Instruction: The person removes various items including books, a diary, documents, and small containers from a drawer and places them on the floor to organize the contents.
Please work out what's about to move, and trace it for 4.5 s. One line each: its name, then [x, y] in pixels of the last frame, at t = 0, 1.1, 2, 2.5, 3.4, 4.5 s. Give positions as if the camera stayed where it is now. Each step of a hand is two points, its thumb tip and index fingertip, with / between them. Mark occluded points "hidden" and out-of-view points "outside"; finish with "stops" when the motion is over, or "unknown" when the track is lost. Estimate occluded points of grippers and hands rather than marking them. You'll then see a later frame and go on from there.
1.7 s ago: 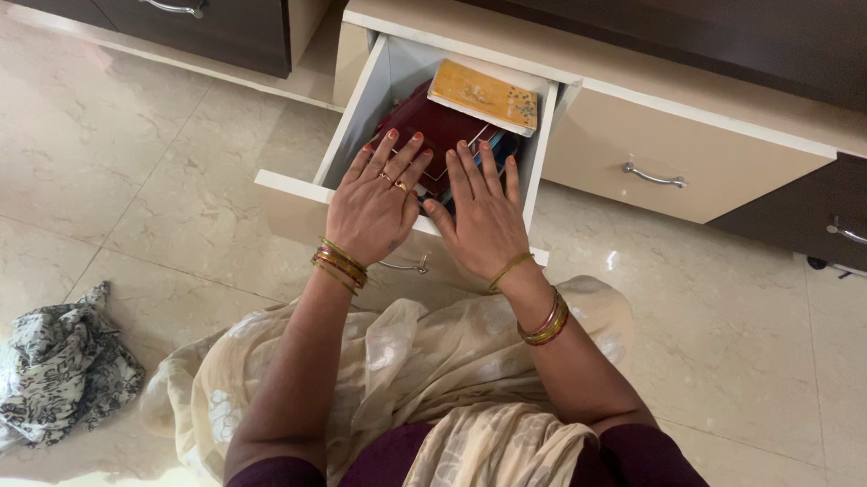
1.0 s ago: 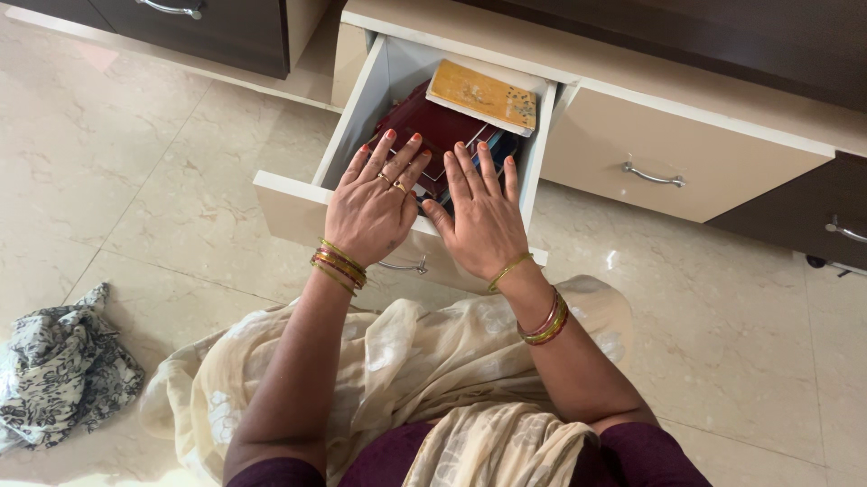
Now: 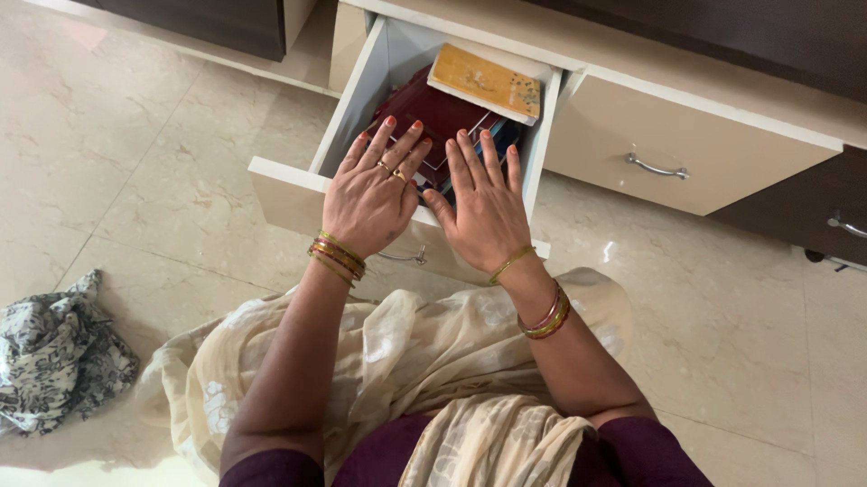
small yellow book: [485, 82] [487, 83] [503, 92] [460, 78] [219, 270] [215, 239]
left hand: [411, 182]/[424, 140] [456, 100]/[438, 81] [469, 85]/[457, 91] [397, 64]/[394, 61] [181, 282]/[182, 280] [195, 244]/[179, 232]
right hand: [425, 194]/[453, 141] [509, 158]/[519, 102] [542, 132]/[524, 116] [506, 148]/[516, 110] [261, 287]/[263, 270] [213, 275]/[220, 245]

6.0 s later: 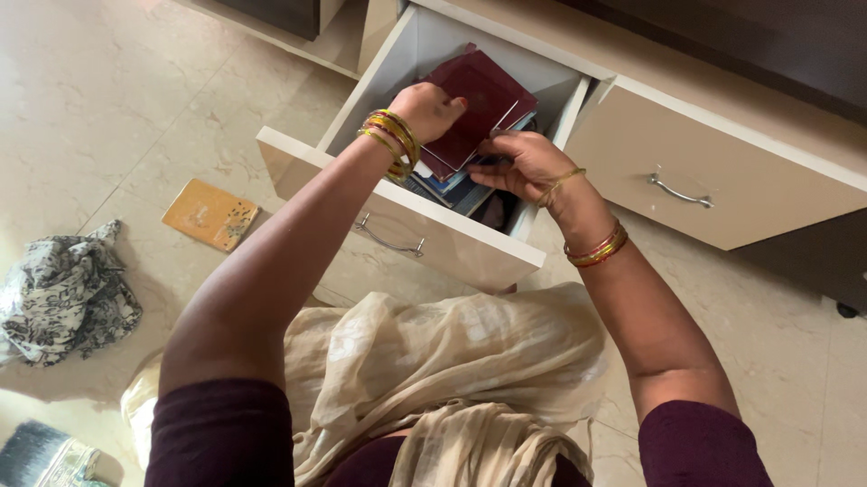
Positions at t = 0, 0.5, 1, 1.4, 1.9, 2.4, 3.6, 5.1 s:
small dark maroon booklet: [471, 108] [469, 115] [436, 64] [151, 178] [164, 293] [191, 264] [171, 241] [171, 241]
large worn maroon diary: [444, 165] [444, 165] [444, 165] [444, 165] [444, 165] [444, 165] [444, 165] [449, 124]
black and white patterned cloth: [68, 295] [68, 295] [68, 295] [68, 295] [68, 295] [68, 295] [9, 415] [42, 410]
left hand: [462, 101]/[440, 116] [445, 119]/[432, 107] [421, 92]/[405, 24] [164, 195]/[101, 139] [191, 305]/[161, 295] [232, 289]/[205, 280] [107, 381]/[105, 386] [411, 111]/[396, 110]
right hand: [488, 141]/[475, 143] [489, 155]/[495, 134] [475, 113]/[472, 67] [249, 185]/[238, 120] [230, 294]/[230, 280] [251, 269]/[248, 252] [256, 269]/[248, 254] [460, 175]/[451, 179]

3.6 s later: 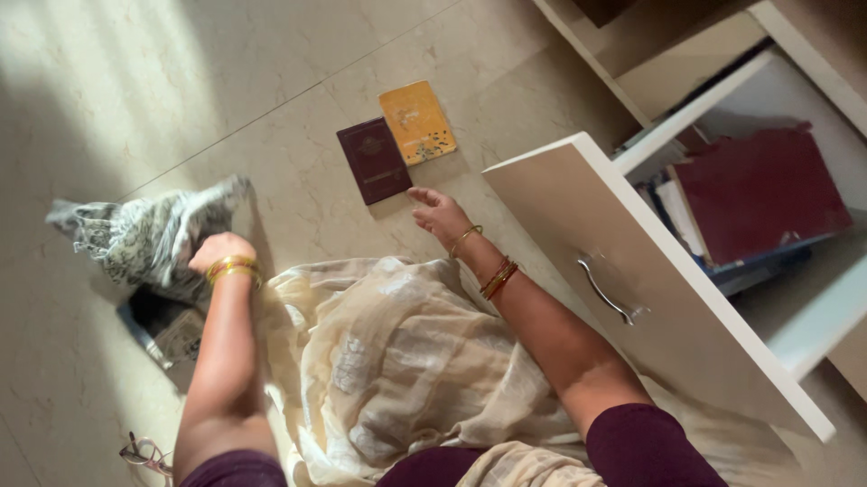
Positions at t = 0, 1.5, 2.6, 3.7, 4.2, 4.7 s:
large worn maroon diary: [759, 193] [756, 183] outside [306, 185] [319, 185] [320, 178]
black and white patterned cloth: [152, 237] [182, 249] stops
left hand: [235, 245]/[229, 247] [680, 134]/[657, 122] [832, 116]/[793, 131] [290, 207]/[292, 211] [311, 215]/[298, 216] [312, 201]/[299, 210]
right hand: [415, 212]/[411, 192] [739, 247]/[720, 243] outside [365, 210]/[370, 194] [365, 214]/[367, 197] [376, 211]/[372, 197]

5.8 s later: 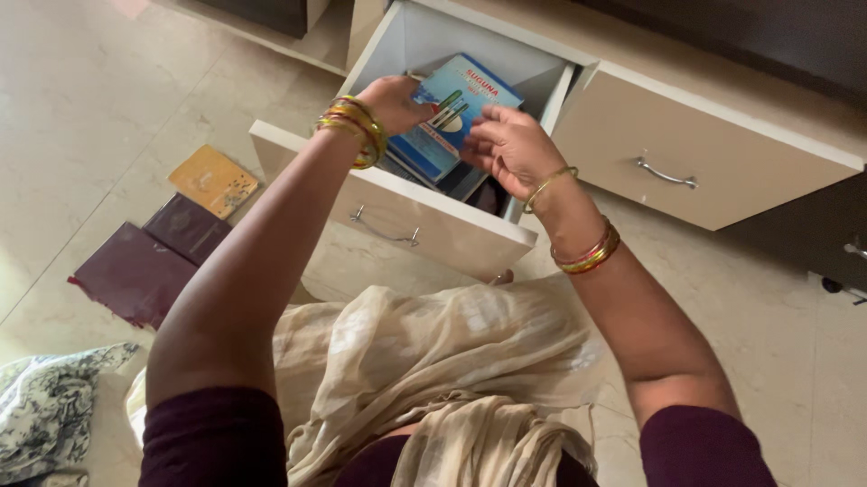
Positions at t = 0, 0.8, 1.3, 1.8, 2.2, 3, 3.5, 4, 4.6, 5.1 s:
light blue Suguna book: [452, 116] [451, 125] [456, 110] [282, 109] [67, 201] [193, 221] [192, 216] [175, 212] stops
dark navy diary: hidden hidden [431, 133] [431, 133] [431, 133] [431, 133] [431, 133] [431, 133] [431, 133] [451, 136]
left hand: [437, 108]/[423, 95] [408, 116]/[398, 117] [432, 82]/[404, 99] [214, 70]/[244, 94] [30, 236]/[72, 235] [210, 254]/[214, 253] [224, 251]/[208, 265] [192, 218]/[195, 215] [316, 69]/[320, 62] [433, 129]/[404, 123]
right hand: [476, 124]/[473, 100] [463, 164]/[463, 162] [485, 148]/[476, 143] [373, 152]/[352, 81] [194, 236]/[173, 188] [264, 232]/[257, 218] [266, 231]/[255, 214] [242, 238]/[229, 220] [417, 172]/[398, 140] [476, 174]/[473, 175]

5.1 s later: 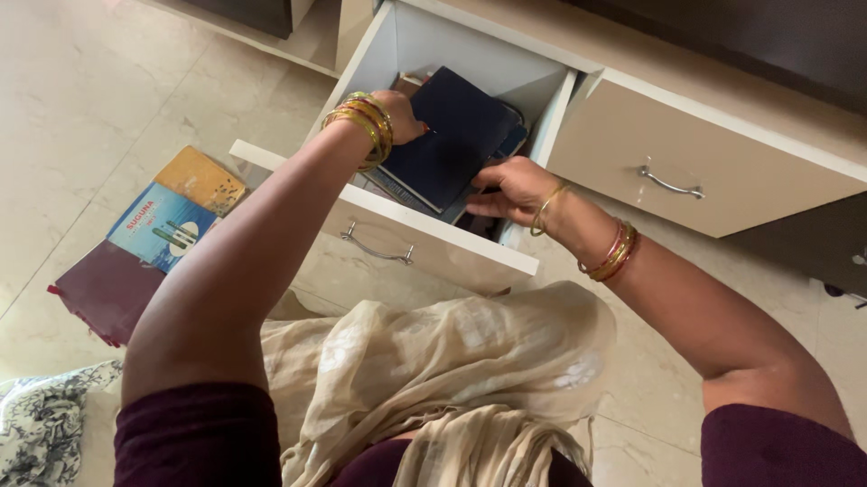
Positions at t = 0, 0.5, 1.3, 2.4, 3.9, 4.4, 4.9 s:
dark navy diary: [448, 138] [450, 136] [444, 87] [135, 238] [143, 241] stops
left hand: [429, 130]/[398, 125] [418, 140]/[393, 132] [393, 51]/[350, 72] [110, 274]/[132, 278] [174, 234]/[178, 236] [246, 154]/[255, 128] [415, 143]/[416, 131]
right hand: [476, 179]/[473, 180] [468, 176]/[464, 180] [493, 138]/[496, 135] [224, 253]/[215, 227] [217, 261]/[201, 236] [318, 263]/[292, 236] [468, 177]/[465, 162]

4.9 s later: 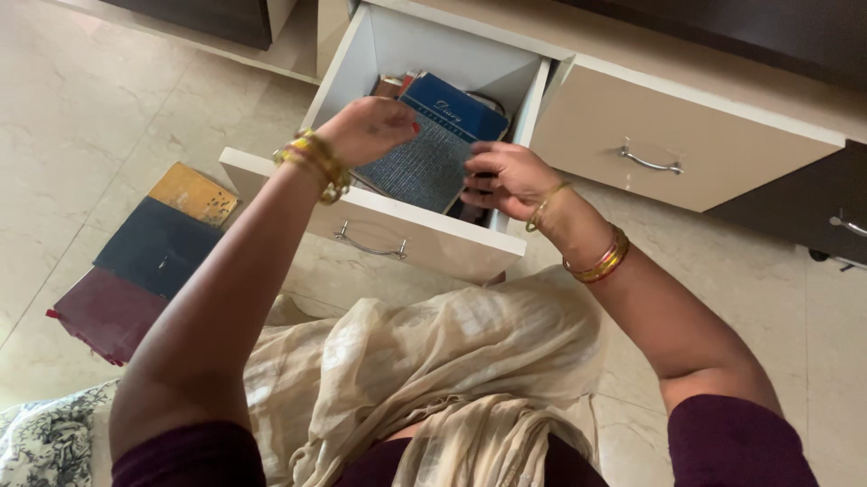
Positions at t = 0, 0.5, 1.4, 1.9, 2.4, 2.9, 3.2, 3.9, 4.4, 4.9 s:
blue and grey textured diary: [431, 146] [438, 143] [436, 132] [428, 125] [403, 48] [238, 110] [90, 212] [148, 263] [186, 240] [186, 240]
left hand: [416, 131]/[417, 121] [408, 143]/[385, 142] [409, 114]/[392, 123] [397, 90]/[369, 112] [320, 64]/[330, 36] [138, 143]/[122, 113] outside/[4, 194] [132, 303]/[141, 300] [187, 276]/[179, 288] [199, 277]/[173, 290]
right hand: [471, 162]/[466, 148] [453, 171]/[456, 172] [453, 173]/[450, 167] [462, 162]/[458, 159] [474, 88]/[474, 97] [322, 107]/[307, 73] [184, 208]/[168, 167] [230, 266]/[213, 241] [260, 241]/[248, 218] [254, 244]/[244, 225]

